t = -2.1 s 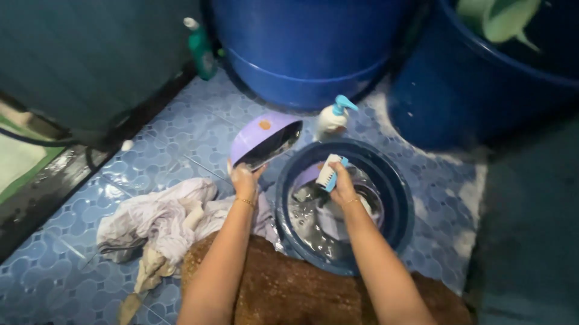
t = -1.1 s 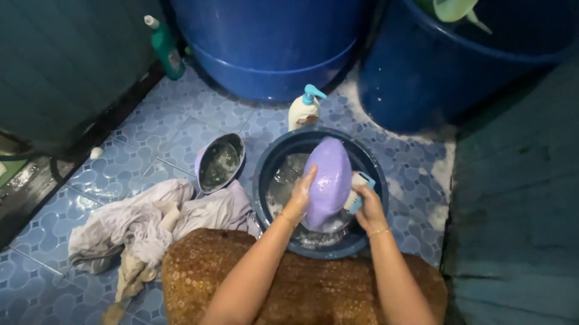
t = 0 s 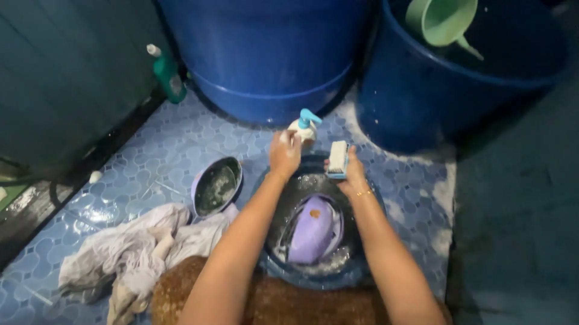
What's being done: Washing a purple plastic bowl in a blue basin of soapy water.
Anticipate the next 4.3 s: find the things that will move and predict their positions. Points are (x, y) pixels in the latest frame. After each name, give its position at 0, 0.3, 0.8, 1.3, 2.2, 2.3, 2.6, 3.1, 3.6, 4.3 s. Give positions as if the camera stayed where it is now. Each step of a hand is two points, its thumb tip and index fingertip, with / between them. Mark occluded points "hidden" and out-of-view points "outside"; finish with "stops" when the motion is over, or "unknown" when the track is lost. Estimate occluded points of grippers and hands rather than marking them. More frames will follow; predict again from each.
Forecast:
purple bowl with dark inside: (312, 230) (312, 230) (312, 230) (312, 230) (312, 230) (312, 230) (319, 199) (307, 232) (312, 226) (308, 204)
blue and white scrub brush: (337, 159) (321, 125) (323, 145) (338, 160) (329, 152) (345, 164) (318, 209) (315, 230) (323, 216) (341, 215)
left hand: (299, 136)/(296, 134) (313, 96)/(311, 99) (307, 103)/(289, 96) (311, 126)/(303, 119) (310, 106)/(294, 97) (321, 149)/(306, 141) (324, 227)/(310, 197) (317, 239)/(322, 224) (318, 238)/(320, 217) (309, 210)/(325, 208)
right hand: (353, 146)/(333, 148) (335, 113)/(319, 115) (332, 128)/(316, 135) (348, 147)/(332, 151) (337, 138)/(321, 141) (353, 152)/(337, 156) (320, 207)/(328, 189) (317, 224)/(325, 207) (324, 213)/(333, 201) (325, 217)/(336, 203)

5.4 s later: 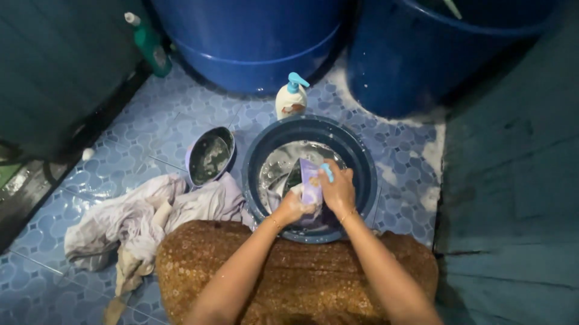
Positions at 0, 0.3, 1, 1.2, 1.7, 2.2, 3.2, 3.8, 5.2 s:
purple bowl with dark inside: (308, 185) (308, 188) (306, 193) (305, 190) (305, 203) (300, 199) (292, 183) (295, 182) (309, 192)
blue and white scrub brush: (327, 172) (323, 172) (305, 199) (297, 203) (335, 181) (308, 192) (320, 172) (304, 192) (327, 176)
left hand: (314, 206)/(316, 189) (309, 215)/(315, 199) (304, 218)/(311, 203) (302, 218)/(308, 204) (287, 212)/(288, 208) (305, 220)/(309, 200) (293, 188)/(301, 188) (288, 179)/(302, 175) (318, 216)/(318, 195)
right hand: (311, 182)/(319, 167) (317, 176)/(321, 166) (297, 206)/(296, 192) (299, 193)/(313, 176) (323, 183)/(311, 175) (311, 200)/(307, 192) (311, 182)/(322, 155) (303, 211)/(312, 185) (319, 183)/(326, 167)

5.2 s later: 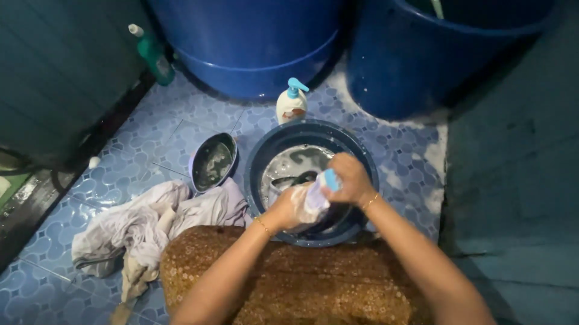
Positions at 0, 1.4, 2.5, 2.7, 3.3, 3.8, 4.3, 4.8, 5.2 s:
purple bowl with dark inside: (313, 197) (315, 198) (318, 215) (319, 211) (315, 196) (310, 191) (308, 173) (313, 183) (310, 181)
blue and white scrub brush: (330, 181) (299, 243) (346, 187) (337, 184) (328, 182) (326, 179) (318, 194) (337, 170) (331, 159)
left hand: (322, 220)/(322, 199) (314, 223)/(319, 211) (308, 233)/(316, 206) (314, 230)/(319, 195) (316, 222)/(312, 216) (315, 219)/(316, 193) (299, 180)/(302, 182) (321, 199)/(317, 185) (318, 196)/(318, 185)
right hand: (323, 188)/(329, 171) (296, 238)/(304, 211) (339, 178)/(326, 181) (321, 190)/(328, 188) (316, 191)/(325, 170) (316, 184)/(326, 168) (304, 197)/(325, 179) (330, 172)/(345, 174) (321, 163)/(336, 162)

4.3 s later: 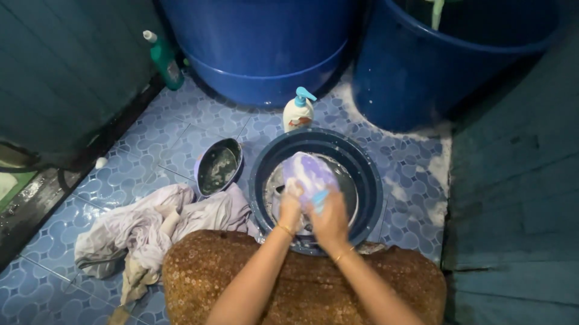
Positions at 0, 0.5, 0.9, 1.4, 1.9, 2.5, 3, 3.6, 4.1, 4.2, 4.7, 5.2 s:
purple bowl with dark inside: (309, 179) (315, 189) (311, 186) (301, 172) (297, 184) (307, 185) (311, 206) (316, 203) (307, 208) (315, 205) (314, 201) (313, 207)
blue and white scrub brush: (320, 200) (339, 177) (334, 165) (333, 169) (322, 192) (335, 181) (324, 185) (330, 172) (316, 187) (334, 170) (330, 171) (313, 198)
left hand: (300, 186)/(303, 187) (322, 205)/(318, 191) (319, 202)/(319, 191) (306, 180)/(309, 177) (304, 197)/(305, 190) (306, 205)/(310, 191) (311, 198)/(309, 184) (301, 197)/(301, 185) (301, 200)/(300, 184) (300, 203)/(302, 186) (302, 201)/(300, 189) (300, 205)/(300, 193)
right hand: (307, 202)/(328, 185) (332, 179)/(347, 181) (324, 169)/(339, 168) (323, 164)/(337, 167) (315, 190)/(332, 183) (326, 182)/(341, 180) (323, 179)/(339, 172) (320, 175)/(333, 173) (314, 185)/(328, 176) (318, 176)/(330, 180) (319, 177)/(335, 170) (313, 195)/(326, 181)

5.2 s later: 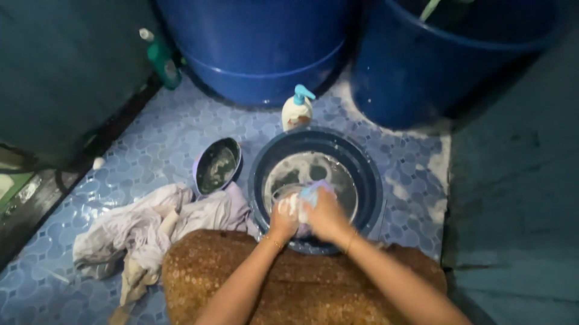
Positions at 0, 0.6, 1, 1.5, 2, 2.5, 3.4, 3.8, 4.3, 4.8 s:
purple bowl with dark inside: (308, 204) (304, 205) (298, 209) (294, 199) (290, 203) (301, 188) (295, 191) (290, 197) (298, 197) (293, 199)
blue and white scrub brush: (308, 196) (344, 184) (293, 188) (312, 192) (314, 187) (335, 169) (325, 182) (307, 218) (325, 176) (299, 231)
left hand: (296, 203)/(296, 191) (274, 196)/(275, 192) (297, 193)/(297, 190) (275, 176)/(284, 183) (299, 193)/(309, 192) (298, 183)/(313, 182) (248, 205)/(273, 201) (274, 183)/(301, 178) (263, 182)/(301, 175) (288, 210)/(296, 200)
right hand: (308, 193)/(321, 178) (345, 172)/(333, 177) (293, 193)/(307, 168) (310, 193)/(322, 182) (311, 189)/(316, 181) (324, 176)/(332, 168) (311, 201)/(321, 176) (312, 197)/(319, 169) (317, 185)/(325, 167) (296, 240)/(295, 219)

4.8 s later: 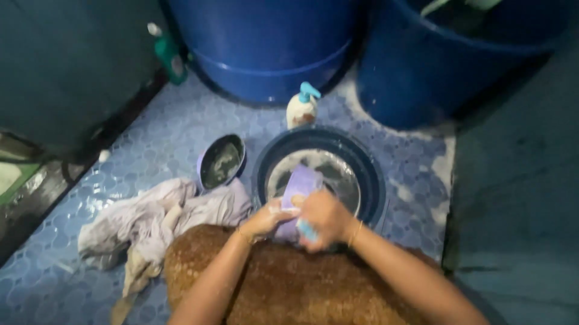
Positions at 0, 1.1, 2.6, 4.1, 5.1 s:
purple bowl with dark inside: (299, 198) (312, 196) (320, 187) (323, 191) (320, 199)
blue and white scrub brush: (306, 229) (332, 173) (339, 159) (342, 167) (364, 187)
left hand: (295, 209)/(303, 199) (310, 178)/(303, 176) (314, 168)/(315, 180) (311, 177)/(319, 171) (298, 179)/(303, 175)
right hand: (302, 239)/(302, 217) (332, 160)/(335, 170) (330, 161)/(350, 159) (333, 168)/(352, 164) (367, 172)/(350, 168)

